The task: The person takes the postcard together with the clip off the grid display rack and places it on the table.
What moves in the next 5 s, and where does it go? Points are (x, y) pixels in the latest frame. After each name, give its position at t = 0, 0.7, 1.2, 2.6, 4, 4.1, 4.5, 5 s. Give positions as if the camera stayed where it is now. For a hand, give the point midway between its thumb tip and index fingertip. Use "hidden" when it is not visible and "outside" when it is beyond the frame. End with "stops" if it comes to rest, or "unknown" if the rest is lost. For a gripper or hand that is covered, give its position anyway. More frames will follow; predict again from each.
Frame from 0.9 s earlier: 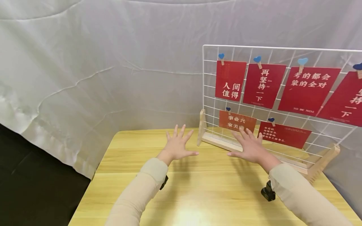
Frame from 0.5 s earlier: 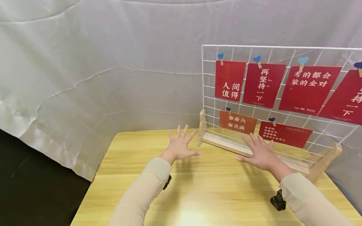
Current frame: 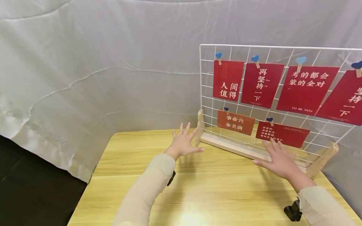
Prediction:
left hand: (202, 138) (206, 130) (206, 125) unknown
right hand: (260, 150) (292, 152) (314, 151) (324, 146) stops

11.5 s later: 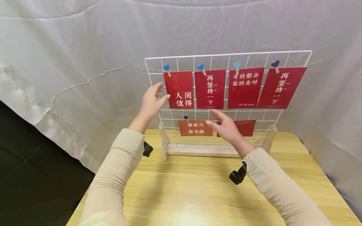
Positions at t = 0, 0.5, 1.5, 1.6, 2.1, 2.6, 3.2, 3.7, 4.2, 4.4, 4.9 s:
red postcard reading 人间值得: (179, 90) (179, 90) (179, 90) (179, 90) (179, 91) (178, 92) (177, 94) (177, 95) (178, 97) (180, 99) (184, 106)
wooden clip with blue heart: (167, 70) (167, 70) (167, 69) (167, 69) (168, 69) (169, 71) (168, 71) (168, 72) (168, 71) (168, 70) (169, 80)
left hand: (167, 89) (166, 73) (171, 67) (171, 67) (169, 66) (169, 66) (169, 67) (168, 67) (167, 67) (166, 66) (166, 75)
right hand: (209, 115) (203, 107) (195, 100) (194, 99) (192, 97) (190, 98) (188, 100) (189, 100) (190, 99) (192, 101) (197, 106)

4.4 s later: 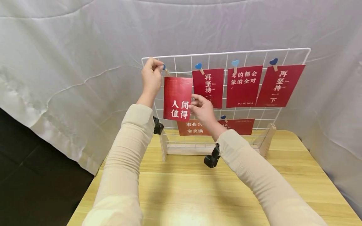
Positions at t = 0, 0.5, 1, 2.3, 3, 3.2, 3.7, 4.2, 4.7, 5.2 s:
red postcard reading 人间值得: (178, 99) (182, 105) (189, 116) (220, 141) (236, 159) (241, 163) (253, 173) (256, 178) (257, 181) (255, 183)
wooden clip with blue heart: (166, 70) (167, 80) (166, 93) (164, 140) (159, 158) (159, 162) (157, 169) (157, 173) stops
left hand: (163, 65) (164, 75) (163, 90) (163, 138) (159, 156) (158, 160) (158, 166) (157, 170) stops
right hand: (191, 100) (195, 106) (202, 116) (233, 143) (251, 161) (256, 165) (266, 174) (268, 179) (272, 184) (269, 182)

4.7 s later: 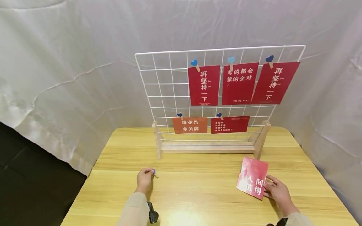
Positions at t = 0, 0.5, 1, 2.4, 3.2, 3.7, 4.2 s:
left hand: (155, 170) (152, 170) (152, 169) (153, 152) (169, 130) (177, 115) (187, 96)
right hand: (267, 180) (264, 179) (265, 178) (253, 160) (238, 139) (228, 119) (224, 108)

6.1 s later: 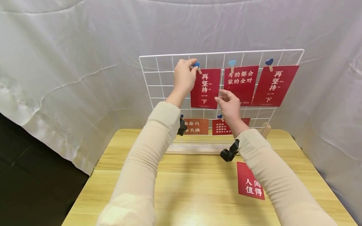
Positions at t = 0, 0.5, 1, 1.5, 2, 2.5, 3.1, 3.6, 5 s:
red postcard reading 再坚持一下: (205, 89) (205, 89) (205, 91) (208, 96) (212, 106) (215, 117) (217, 129) (219, 141) (222, 168)
wooden clip with blue heart: (197, 67) (198, 68) (200, 68) (194, 69) (192, 80) (189, 95) (188, 116) (183, 130) (160, 169)
left hand: (198, 63) (198, 65) (199, 64) (193, 67) (189, 78) (188, 93) (187, 114) (182, 128) (160, 167)
right hand: (218, 93) (218, 93) (218, 94) (221, 100) (225, 110) (228, 121) (230, 132) (231, 143) (234, 169)

